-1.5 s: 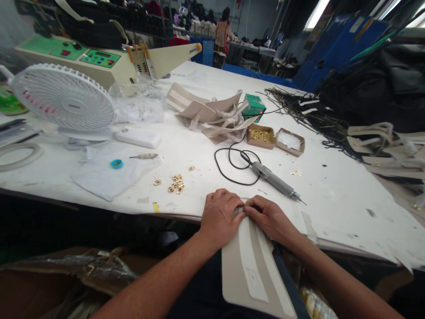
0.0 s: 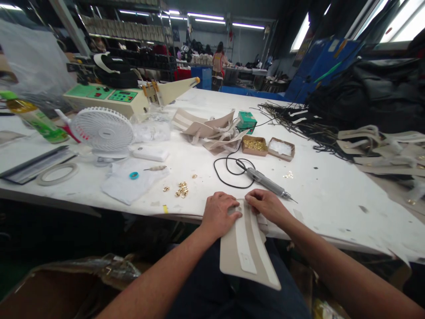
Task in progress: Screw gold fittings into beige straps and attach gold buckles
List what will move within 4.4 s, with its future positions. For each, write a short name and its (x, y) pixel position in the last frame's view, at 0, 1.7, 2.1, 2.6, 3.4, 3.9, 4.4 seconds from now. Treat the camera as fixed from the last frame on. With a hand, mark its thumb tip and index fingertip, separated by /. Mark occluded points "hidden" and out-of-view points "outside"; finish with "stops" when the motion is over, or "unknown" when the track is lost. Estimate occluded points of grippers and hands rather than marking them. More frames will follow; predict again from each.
beige panel with strap handle: (246, 244) (250, 254) (250, 254) (254, 254) (248, 248) (249, 241) (249, 251)
gray electric screwdriver: (267, 183) (266, 176) (264, 179) (259, 179) (252, 181) (261, 176) (271, 191)
right hand: (247, 196)/(248, 203) (244, 180)/(249, 190) (238, 188)/(242, 194) unknown

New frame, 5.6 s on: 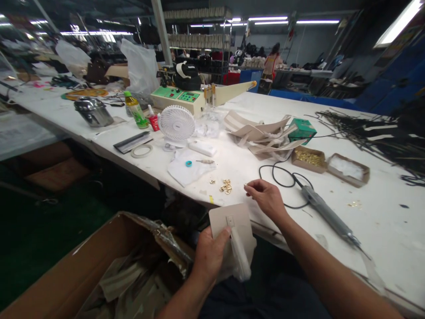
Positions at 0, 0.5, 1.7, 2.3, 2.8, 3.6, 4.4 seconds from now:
beige panel with strap handle: (234, 239) (265, 248) (303, 261) (288, 265) (279, 256) (282, 251) (279, 245)
gold buckle: (248, 193) (269, 244) hidden hidden hidden hidden hidden
left hand: (233, 225)/(233, 223) (268, 249)/(268, 245) (309, 291)/(307, 251) (286, 232)/(274, 210) (275, 218)/(275, 205) (277, 217)/(283, 211) (277, 217)/(281, 210)
right hand: (245, 188)/(246, 191) (275, 248)/(271, 250) (303, 290)/(306, 253) (303, 232)/(292, 239) (286, 219)/(291, 225) (290, 215)/(294, 220) (379, 217)/(374, 217)

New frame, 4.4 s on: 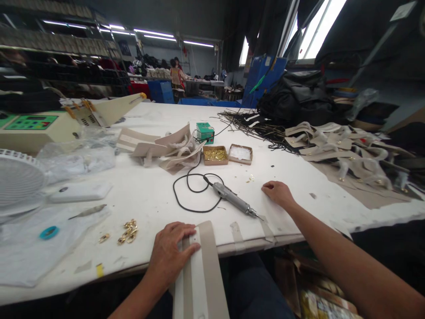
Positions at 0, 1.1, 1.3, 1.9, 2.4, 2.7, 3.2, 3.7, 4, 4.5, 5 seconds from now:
beige panel with strap handle: (200, 279) (200, 301) (198, 306) (198, 305) (199, 302) stops
gray electric screwdriver: (234, 200) (234, 200) (234, 200) (234, 200) (234, 200) (234, 200) (234, 200) (234, 200) (234, 200) (233, 201) (219, 201)
left hand: (194, 243)/(196, 233) (201, 250)/(195, 238) (201, 249)/(195, 238) (201, 250)/(196, 239) (201, 252)/(196, 240) stops
right hand: (264, 188)/(263, 188) (228, 211)/(233, 216) (195, 244)/(200, 251) (194, 243)/(198, 247) (195, 243)/(199, 246) (195, 243)/(199, 246) (195, 242)/(199, 247) (194, 244)/(198, 246) (193, 243)/(198, 249) (234, 208)/(238, 199) (199, 216)/(202, 205)

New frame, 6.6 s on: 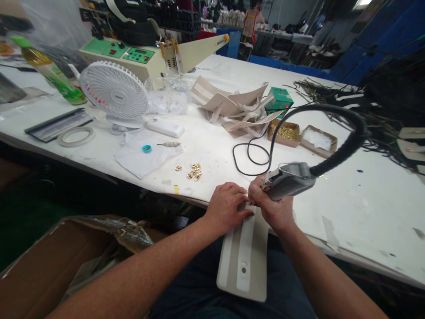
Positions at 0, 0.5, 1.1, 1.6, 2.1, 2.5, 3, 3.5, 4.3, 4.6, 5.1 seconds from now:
beige panel with strap handle: (245, 248) (246, 249) (247, 249) (254, 241) (267, 270) (247, 268) (254, 275) (255, 282) (244, 278) (265, 258) (243, 213)
gray electric screwdriver: hidden hidden (281, 177) (287, 184) (292, 192) stops
gold buckle: hidden hidden hidden hidden hidden (246, 249) (262, 251) (257, 268) (238, 230) (260, 200) (239, 178)
gold buckle: hidden hidden hidden hidden hidden hidden hidden hidden hidden (271, 305) (265, 286)
left hand: (252, 211)/(251, 202) (252, 213)/(251, 203) (251, 214)/(248, 199) (249, 211)/(249, 191) (240, 247)/(225, 220) (229, 253)/(237, 237) (255, 255)/(258, 242) (247, 274)/(260, 263) (224, 219)/(231, 208) (273, 273)/(272, 253) (266, 262)/(260, 250)

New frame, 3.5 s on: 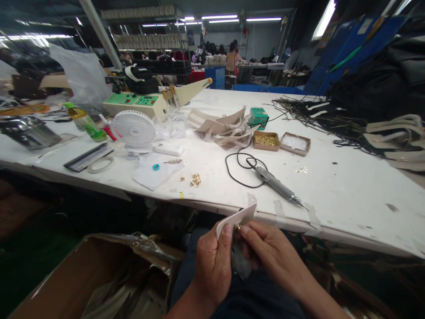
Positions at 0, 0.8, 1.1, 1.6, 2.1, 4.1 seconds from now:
beige panel with strap handle: (236, 236) (232, 238) (247, 226) (229, 197) (224, 204) hidden
gold buckle: (238, 228) (225, 208) (239, 187) (223, 174) (213, 180) hidden
gold buckle: hidden hidden (252, 255) (248, 245) (245, 236) hidden
left hand: (229, 227)/(241, 227) (212, 197)/(220, 195) (246, 225)/(253, 223) (241, 220)/(245, 223) (235, 221)/(240, 222) (238, 196)/(240, 201)
right hand: (240, 227)/(244, 251) (245, 230)/(243, 229) (261, 206)/(253, 206) (241, 234)/(244, 246) (244, 239)/(242, 240) unknown

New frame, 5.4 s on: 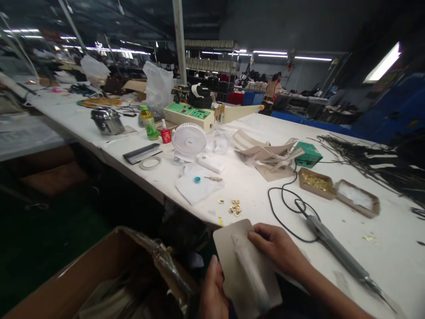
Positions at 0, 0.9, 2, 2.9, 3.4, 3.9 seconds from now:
beige panel with strap handle: (246, 269) (258, 289) (265, 261) (174, 238) (154, 236) outside
left hand: (221, 253)/(236, 255) (248, 263)/(247, 261) (259, 237)/(251, 231) (174, 236)/(166, 225) (152, 234)/(144, 227) outside
right hand: (247, 235)/(250, 247) (249, 214)/(246, 213) (287, 237)/(280, 233) (281, 239)/(277, 235) (251, 214)/(250, 211) (242, 218)/(240, 214)

